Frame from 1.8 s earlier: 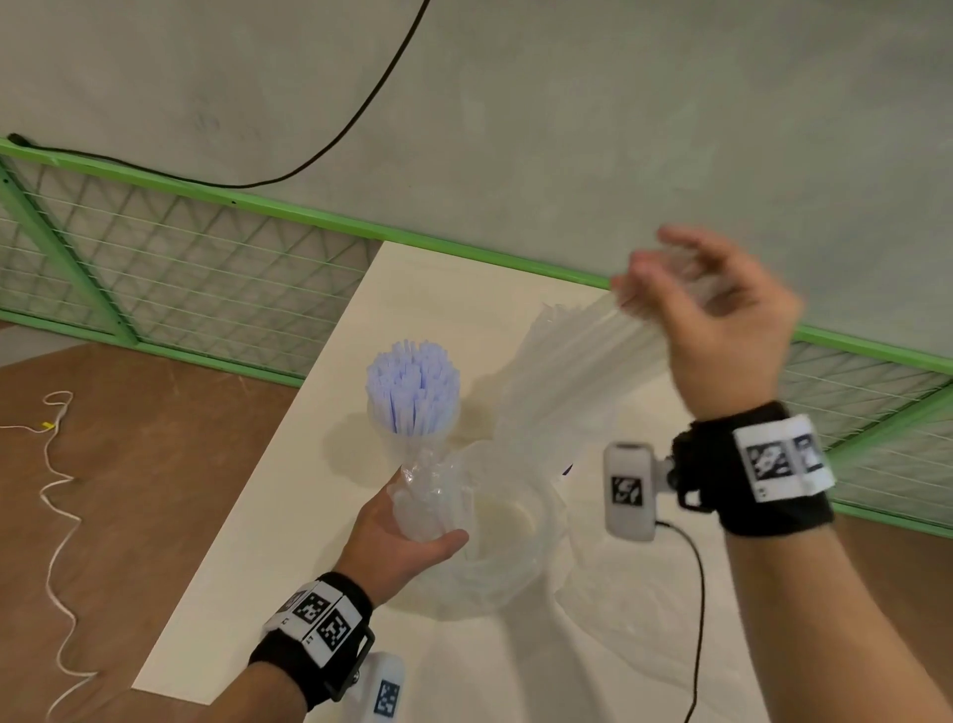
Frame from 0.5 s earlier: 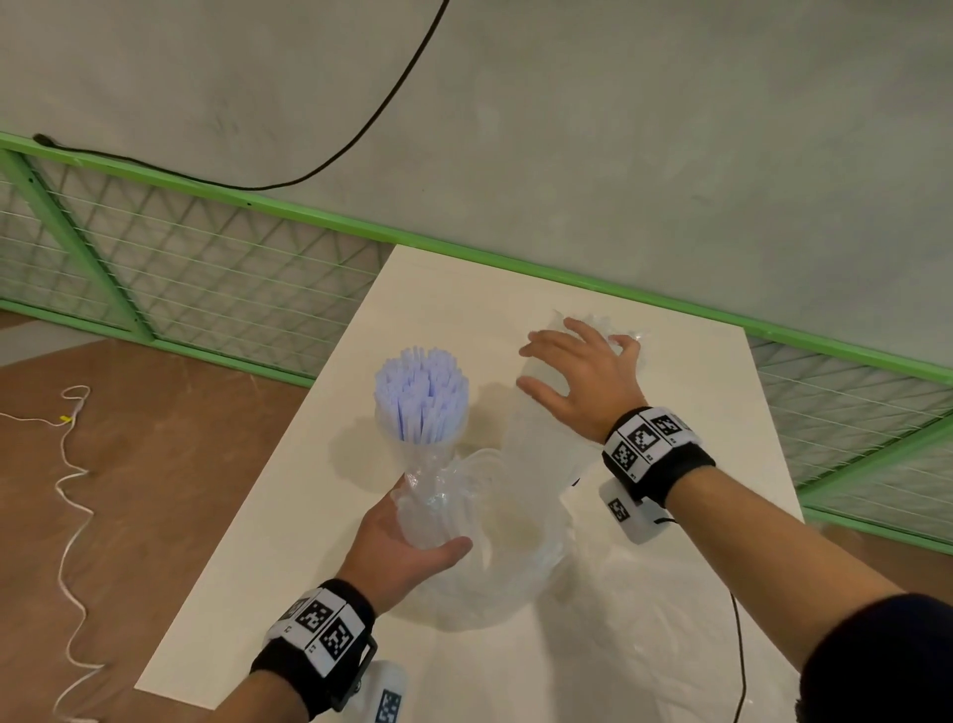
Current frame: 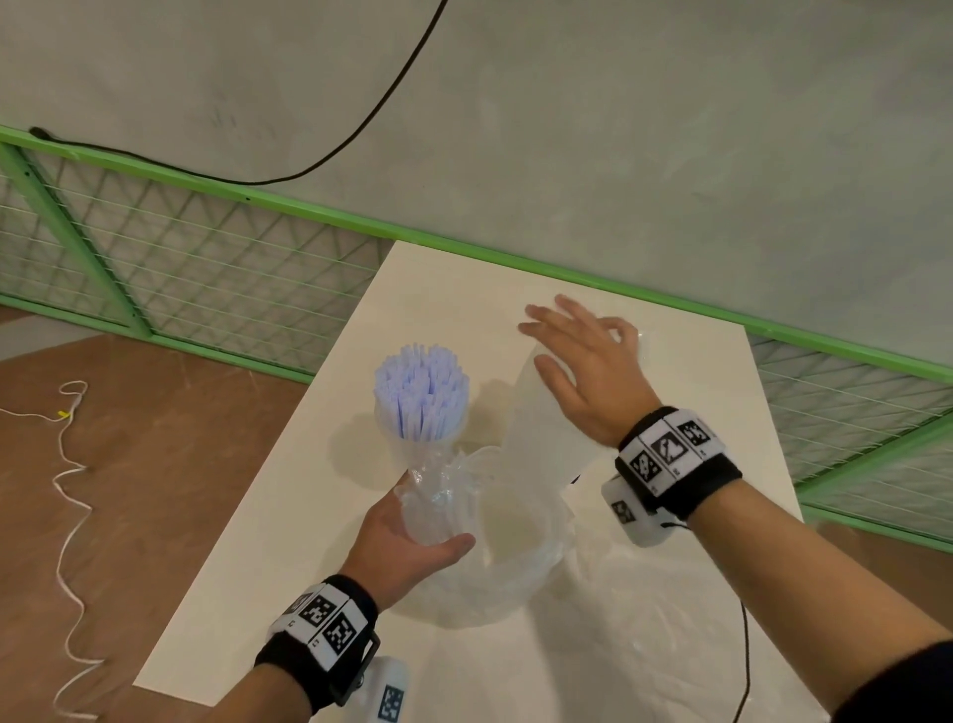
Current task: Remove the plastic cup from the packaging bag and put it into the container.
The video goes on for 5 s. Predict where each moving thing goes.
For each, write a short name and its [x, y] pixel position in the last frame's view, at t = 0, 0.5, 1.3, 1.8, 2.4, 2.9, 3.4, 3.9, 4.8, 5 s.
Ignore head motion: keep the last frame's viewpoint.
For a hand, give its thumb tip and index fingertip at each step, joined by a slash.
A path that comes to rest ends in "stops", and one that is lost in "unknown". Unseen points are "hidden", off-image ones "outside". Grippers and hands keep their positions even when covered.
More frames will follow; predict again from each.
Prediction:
handful of clear wrapped straws: hidden hidden [495, 496] [530, 497] [627, 350] hidden hidden hidden hidden hidden
handful of clear wrapped straws: hidden hidden hidden hidden hidden hidden hidden [479, 503] [508, 504] [540, 514]
left hand: [470, 543]/[447, 490] [476, 545]/[465, 493] [470, 541]/[463, 487] [469, 546]/[462, 482] [466, 546]/[460, 483] [464, 543]/[461, 483] [476, 544]/[464, 486] [463, 524]/[456, 501] [455, 512]/[464, 497] [450, 513]/[455, 509]
right hand: [544, 356]/[522, 329] [475, 500]/[456, 440] [479, 471]/[471, 455] [531, 405]/[537, 381] [660, 227]/[667, 193] [581, 373]/[560, 348] [489, 488]/[465, 403] [443, 516]/[448, 492] [477, 494]/[481, 485] [519, 436]/[527, 420]

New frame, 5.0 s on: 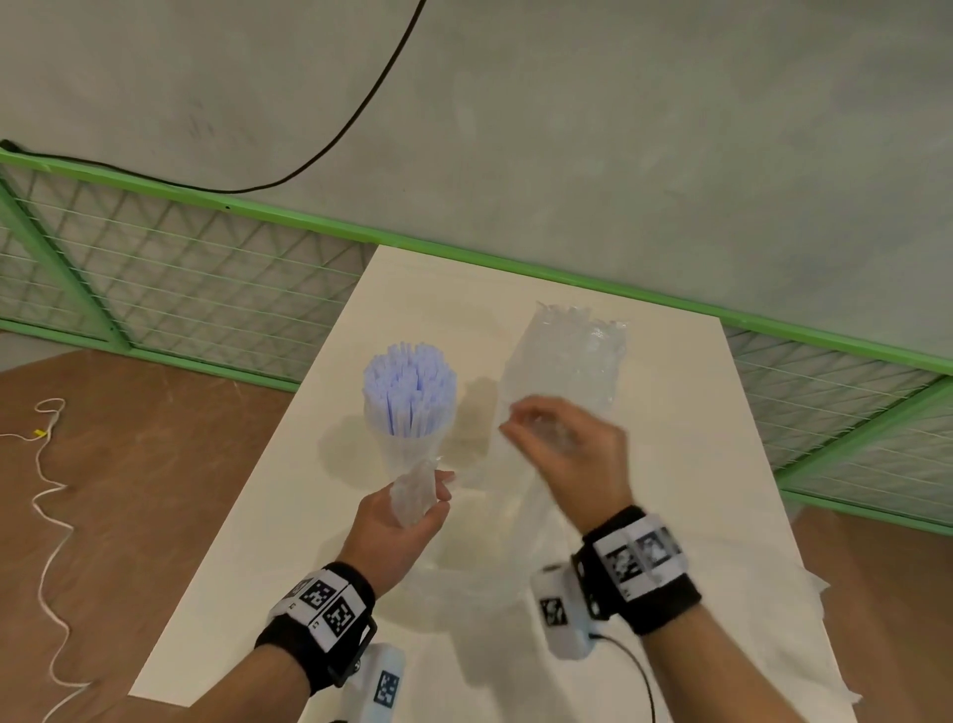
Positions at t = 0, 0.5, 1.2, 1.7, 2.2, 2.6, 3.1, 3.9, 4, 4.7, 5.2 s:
bundle of clear wrapped straws: [412, 495] [412, 497] [412, 497] [415, 496] [414, 497] [415, 500] [416, 500] [410, 513] [409, 515] [694, 347] [672, 356]
handful of clear wrapped straws: [529, 499] [576, 308] hidden hidden hidden hidden hidden hidden hidden hidden hidden
right hand: [506, 426]/[513, 410] [600, 189]/[620, 173] [529, 326]/[532, 314] [521, 355]/[507, 328] [512, 387]/[497, 351] [502, 378]/[502, 354] [522, 355]/[512, 332] [369, 552]/[361, 503] [364, 537]/[371, 509] [766, 220]/[798, 241] [702, 224]/[733, 235]

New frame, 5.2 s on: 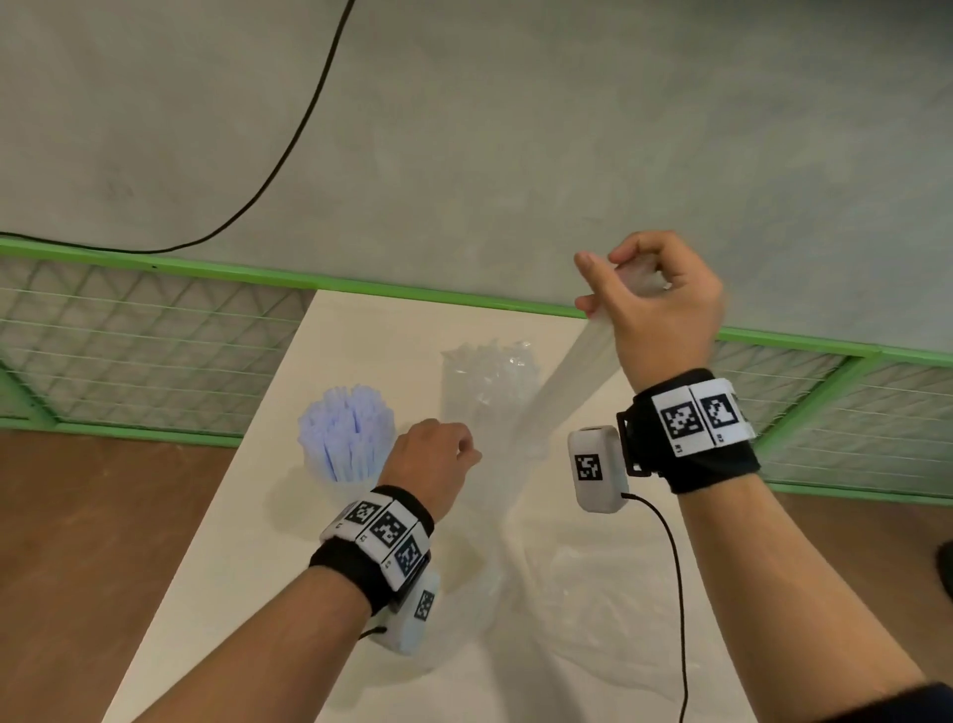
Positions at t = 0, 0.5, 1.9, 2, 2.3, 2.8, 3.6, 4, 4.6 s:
bundle of clear wrapped straws: [578, 373] [526, 405] hidden hidden hidden hidden hidden hidden hidden
left hand: [475, 440]/[467, 447] [494, 447]/[466, 434] [479, 438]/[495, 400] [481, 441]/[499, 402] [480, 454]/[504, 414] [461, 491]/[491, 420] [459, 408]/[454, 373] [483, 360]/[450, 343] [486, 390]/[471, 326]
right hand: [584, 253]/[612, 261] [497, 333]/[523, 346] [500, 427]/[493, 391] [503, 427]/[494, 392] [505, 441]/[497, 397] [506, 487]/[516, 422] [502, 464]/[500, 419] [506, 358]/[541, 343] [515, 390]/[514, 352]

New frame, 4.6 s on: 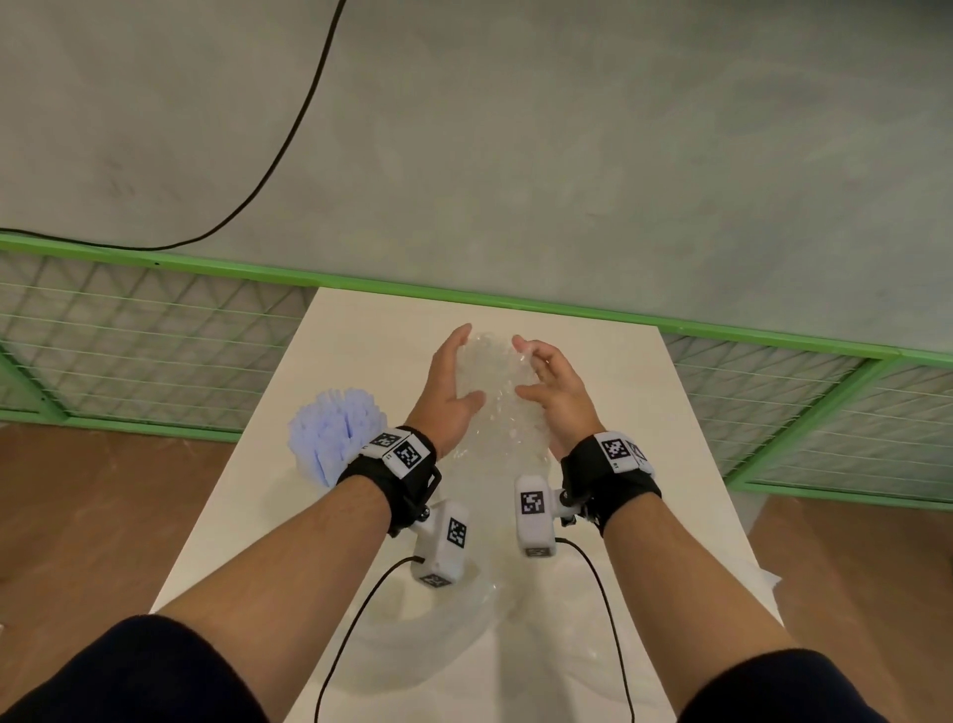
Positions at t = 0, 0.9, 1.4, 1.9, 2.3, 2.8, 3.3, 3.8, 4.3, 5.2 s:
left hand: [483, 395]/[468, 328] [484, 387]/[477, 354] [473, 362]/[453, 336] [509, 395]/[482, 318] [486, 431]/[506, 430] [482, 386]/[464, 347] [494, 395]/[484, 353] [508, 402]/[512, 372] [498, 398]/[490, 360] [480, 419]/[477, 373]
right hand: [513, 395]/[512, 355] [493, 381]/[491, 349] [514, 368]/[540, 347] [527, 411]/[516, 339] [521, 421]/[512, 388] [497, 376]/[505, 345] [532, 415]/[508, 393] [537, 399]/[536, 366] [514, 377]/[512, 341] [500, 413]/[507, 369]

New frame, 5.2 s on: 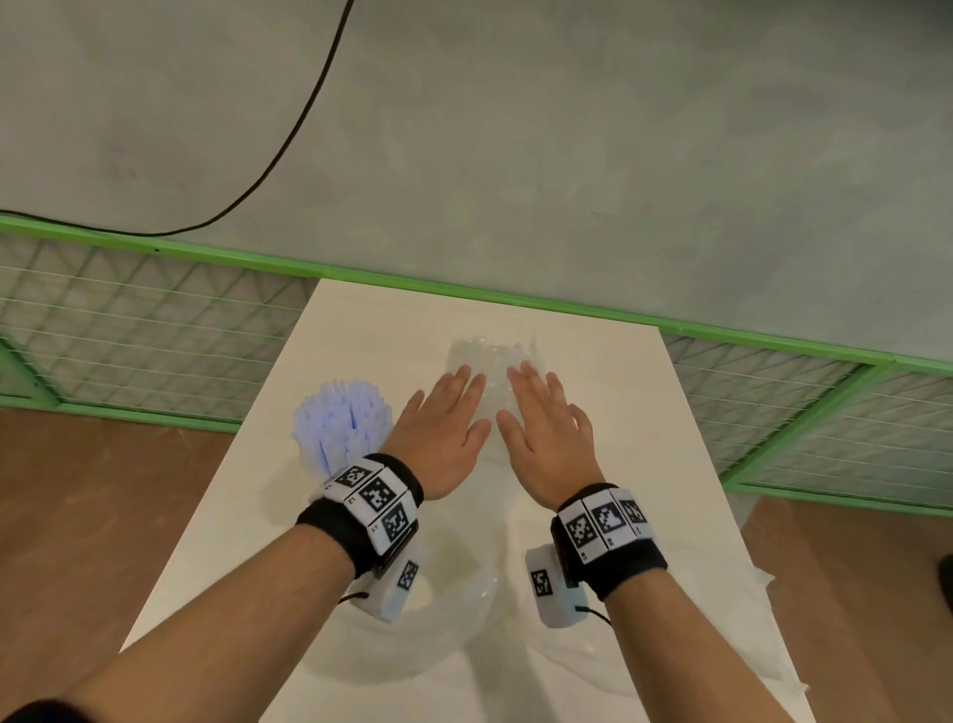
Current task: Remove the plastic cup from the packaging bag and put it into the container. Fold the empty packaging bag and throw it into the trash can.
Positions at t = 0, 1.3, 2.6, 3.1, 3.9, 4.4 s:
clear plastic packaging bag: [420, 611] [372, 589] [504, 555] [524, 506] [552, 445] [529, 445]
left hand: [484, 414]/[482, 368] [264, 577]/[286, 554] [334, 451]/[295, 413] [415, 520]/[351, 444] [445, 549]/[422, 369] [536, 552]/[483, 374]
right hand: [505, 408]/[512, 365] [494, 554]/[476, 538] [751, 386]/[718, 417] [666, 490]/[699, 411] [583, 507]/[678, 380] [532, 559]/[522, 443]

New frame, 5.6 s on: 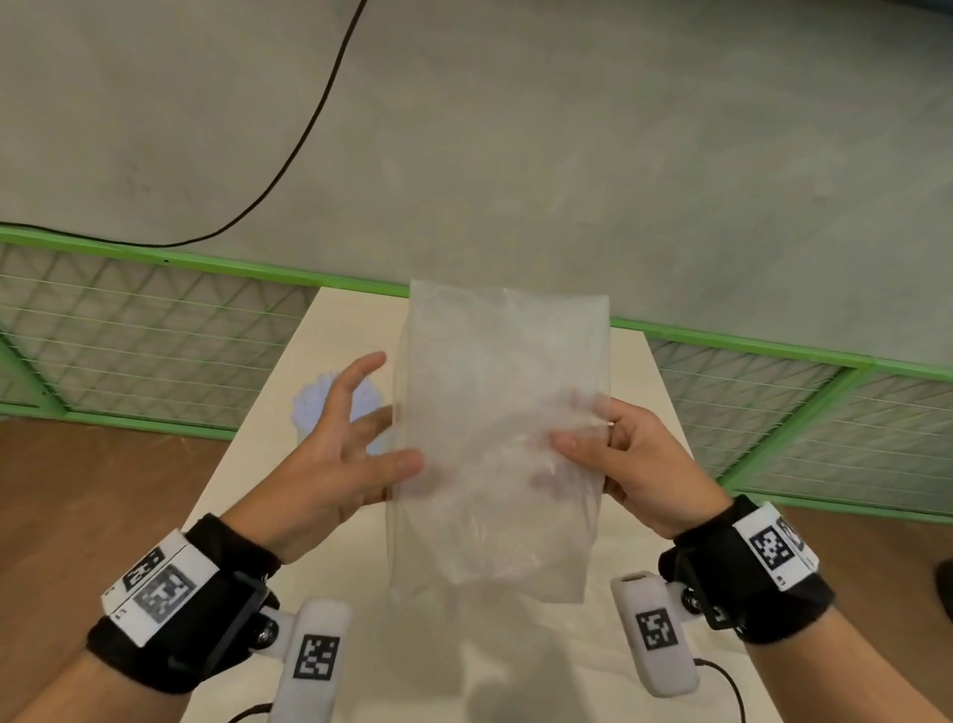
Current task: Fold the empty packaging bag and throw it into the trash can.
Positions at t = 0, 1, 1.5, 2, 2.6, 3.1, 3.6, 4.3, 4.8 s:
clear plastic packaging bag: [499, 444] [531, 452] [522, 447] [526, 396] [507, 462] [514, 494] [506, 464] [455, 473] [395, 527]
thin crumpled clear plastic bag: [596, 626] [596, 626] [596, 626] [596, 626] [596, 626] [596, 626] [596, 626] [596, 626] [601, 585]
left hand: [431, 479]/[400, 346] [466, 474]/[468, 415] [458, 519]/[467, 392] [482, 474]/[451, 365] [457, 449]/[476, 405] [433, 435]/[479, 440] [490, 499]/[497, 411] [430, 498]/[452, 433] [400, 562]/[398, 504]
right hand: [561, 441]/[542, 404] [607, 415]/[599, 403] [595, 451]/[569, 425] [656, 365]/[584, 352] [549, 441]/[584, 506] [580, 479]/[555, 459] [535, 463]/[555, 379] [541, 508]/[549, 500] [545, 596]/[537, 604]

